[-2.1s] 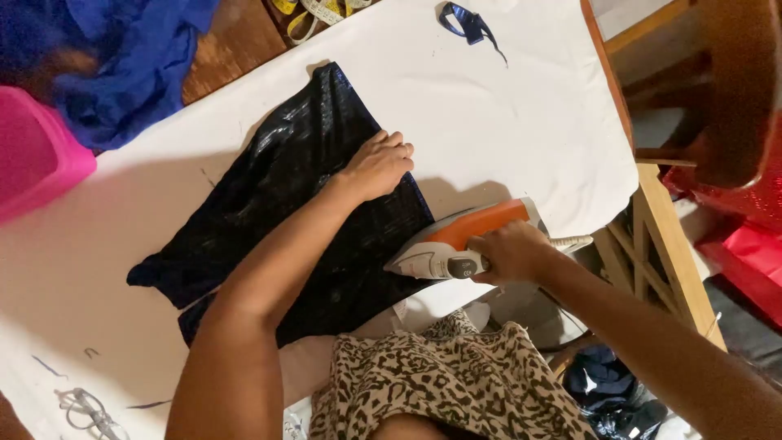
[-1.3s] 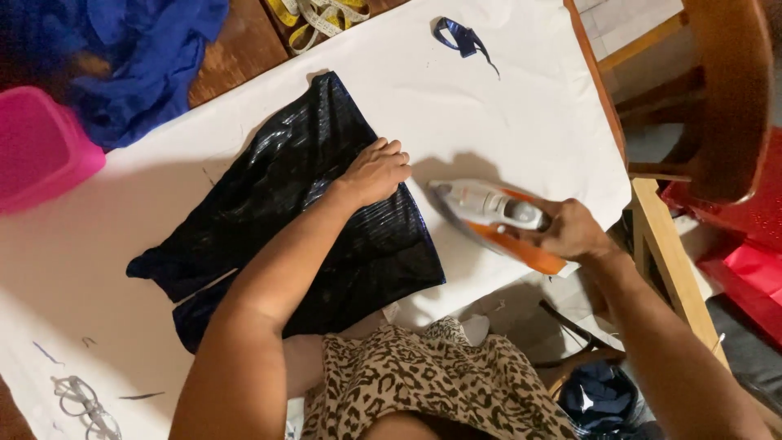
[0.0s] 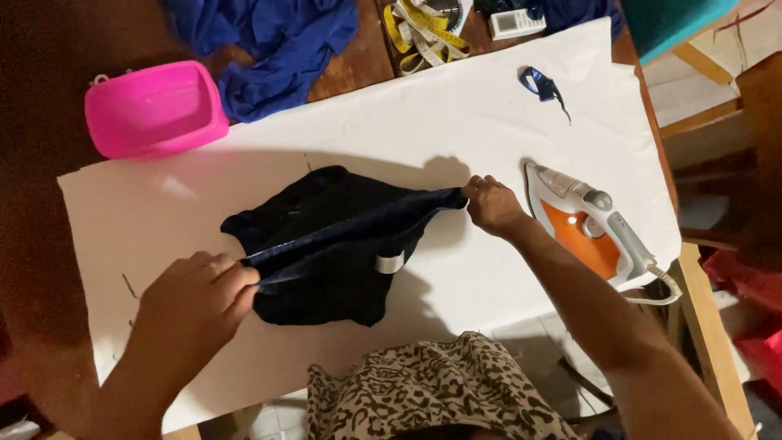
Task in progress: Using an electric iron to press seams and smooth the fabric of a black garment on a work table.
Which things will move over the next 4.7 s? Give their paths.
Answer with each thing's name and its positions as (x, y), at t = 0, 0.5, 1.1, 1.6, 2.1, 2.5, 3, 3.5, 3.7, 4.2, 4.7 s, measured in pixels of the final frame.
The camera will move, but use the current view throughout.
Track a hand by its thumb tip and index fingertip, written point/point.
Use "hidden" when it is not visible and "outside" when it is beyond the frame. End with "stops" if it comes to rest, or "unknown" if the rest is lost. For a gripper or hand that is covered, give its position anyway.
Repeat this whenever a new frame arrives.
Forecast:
black garment with shiny blue trim: (336, 244) (208, 218) (379, 215) stops
right hand: (474, 200)/(464, 199) (445, 335)/(442, 333) (489, 296)/(489, 297) (594, 234)/(628, 207) (585, 224)/(610, 210) (586, 227)/(609, 211) (584, 228)/(610, 211) (585, 228)/(611, 212) (585, 229)/(612, 208) (644, 189)/(628, 197) (584, 227)/(613, 213)

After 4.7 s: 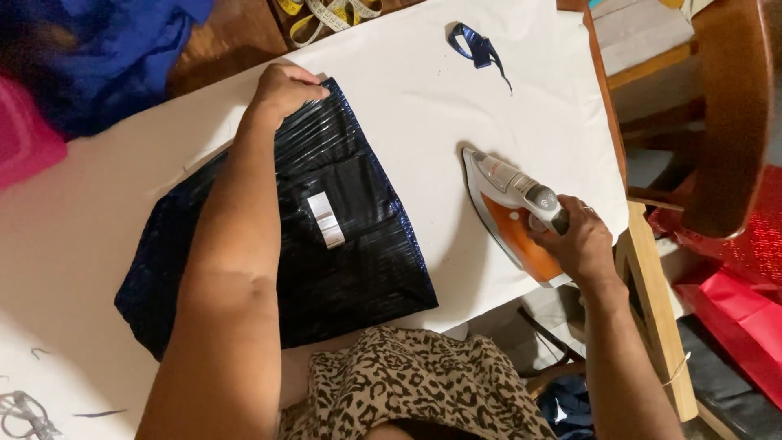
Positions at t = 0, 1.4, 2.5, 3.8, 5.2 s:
orange and white electric iron: (529, 220) (455, 263) (405, 228) (433, 285) (437, 269)
left hand: (328, 95)/(322, 85) (328, 92)/(324, 83) (324, 93)/(320, 81) (319, 92)/(314, 86) (304, 102)/(305, 95)
right hand: (529, 226)/(559, 206) (468, 289)/(465, 266) (401, 226)/(423, 224) (421, 318)/(429, 281) (448, 308)/(443, 273)

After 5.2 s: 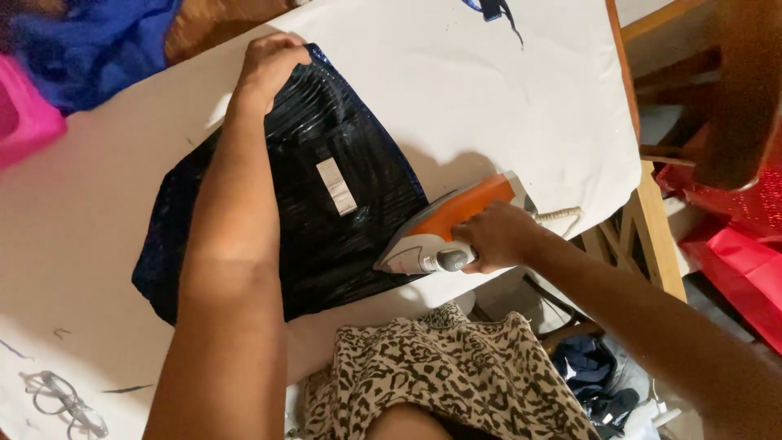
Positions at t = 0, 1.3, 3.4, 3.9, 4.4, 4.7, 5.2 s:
orange and white electric iron: (452, 232) (465, 220) (528, 162) stops
black garment with shiny blue trim: (293, 202) (302, 215) (293, 223) stops
left hand: (306, 62)/(306, 54) (312, 61)/(307, 43) outside unknown
right hand: (463, 271)/(457, 237) (458, 240)/(475, 228) outside unknown

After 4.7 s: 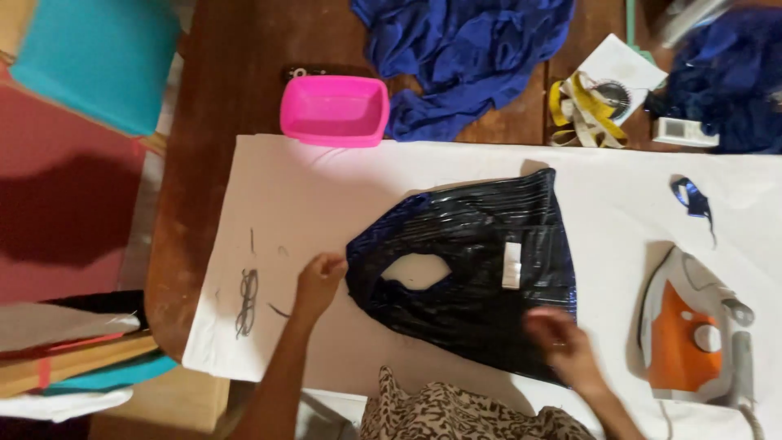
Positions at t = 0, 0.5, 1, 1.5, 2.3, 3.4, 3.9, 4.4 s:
black garment with shiny blue trim: (474, 271) (476, 269) (518, 288) (578, 290) (587, 227) (444, 236) (454, 227) (471, 229)
left hand: (346, 262)/(343, 259) (368, 278)/(361, 279) (524, 307)/(536, 283) (533, 305)/(531, 268) (487, 126)/(493, 107) (548, 308)/(549, 312) (551, 281)/(550, 283) (577, 268)/(571, 269)
right hand: (534, 332)/(535, 314) (390, 300)/(400, 287) (563, 310)/(573, 286) (734, 337)/(740, 318) outside (544, 361)/(562, 345) (541, 363)/(558, 347) (591, 363)/(594, 360)

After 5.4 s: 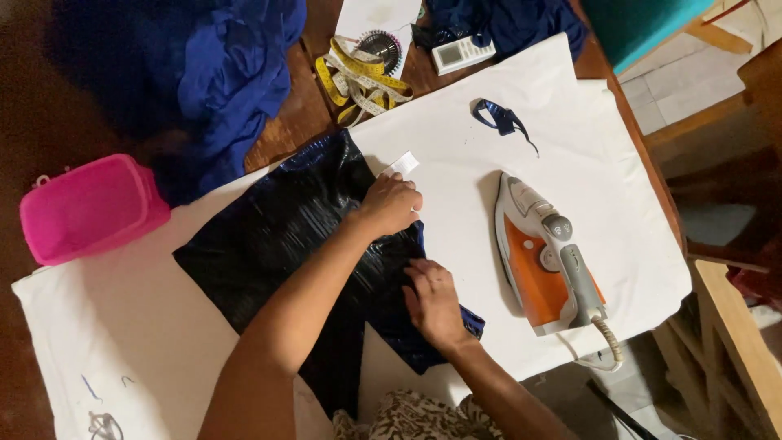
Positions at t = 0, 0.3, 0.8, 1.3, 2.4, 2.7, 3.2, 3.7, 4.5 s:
orange and white electric iron: (546, 255) (546, 255) (546, 255) (546, 255) (546, 255) (546, 255) (546, 255) (546, 255) (499, 302)
black garment with shiny blue trim: (312, 244) (315, 237) (313, 233) (314, 230) (319, 240) (319, 242) (314, 252) (320, 258) (323, 268)
left hand: (416, 214)/(410, 210) (403, 224)/(408, 213) (410, 221)/(410, 217) (394, 216)/(398, 208) (393, 236)/(408, 225) (413, 245)/(417, 220) (422, 262)/(424, 226) (473, 374)/(483, 334) (427, 371)/(423, 334)
right hand: (402, 288)/(405, 269) (365, 311)/(371, 294) (367, 320)/(372, 319) (383, 284)/(394, 264) (392, 332)/(397, 312) (404, 348)/(404, 341) (492, 330)/(491, 319) (556, 267)/(593, 244) (503, 327)/(500, 294)

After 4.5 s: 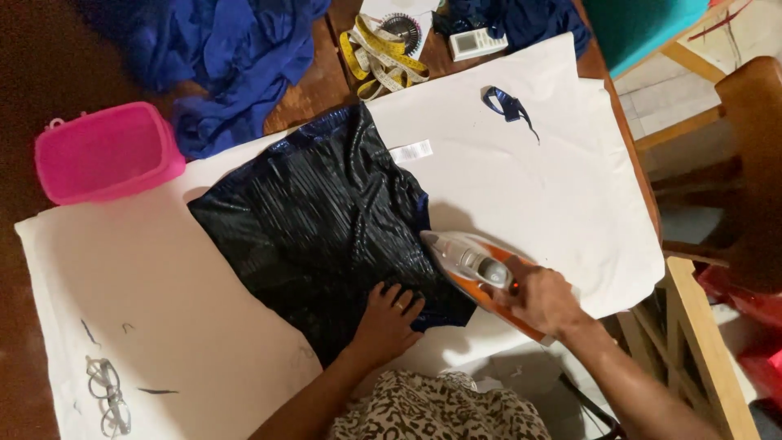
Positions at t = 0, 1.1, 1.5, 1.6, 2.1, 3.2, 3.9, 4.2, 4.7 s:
orange and white electric iron: (491, 280) (472, 286) (470, 285) (464, 278) (447, 261) (447, 254) (487, 292) (494, 297) (523, 310)
black garment with shiny blue trim: (332, 232) (317, 232) (315, 215) (314, 213) (312, 212) (318, 225) (327, 232) stops
left hand: (424, 334)/(423, 300) (406, 239)/(402, 233) (411, 204)/(411, 189) (414, 203)/(412, 187) (414, 198)/(420, 187) (383, 169)/(394, 158) (387, 291)/(384, 265) stops
right hand: (500, 289)/(498, 261) (456, 290)/(474, 274) (463, 290)/(478, 282) (455, 282)/(472, 272) (434, 259)/(458, 252) (430, 246)/(460, 244) (472, 295)/(491, 279) (482, 311)/(503, 292) (517, 331)/(528, 308)

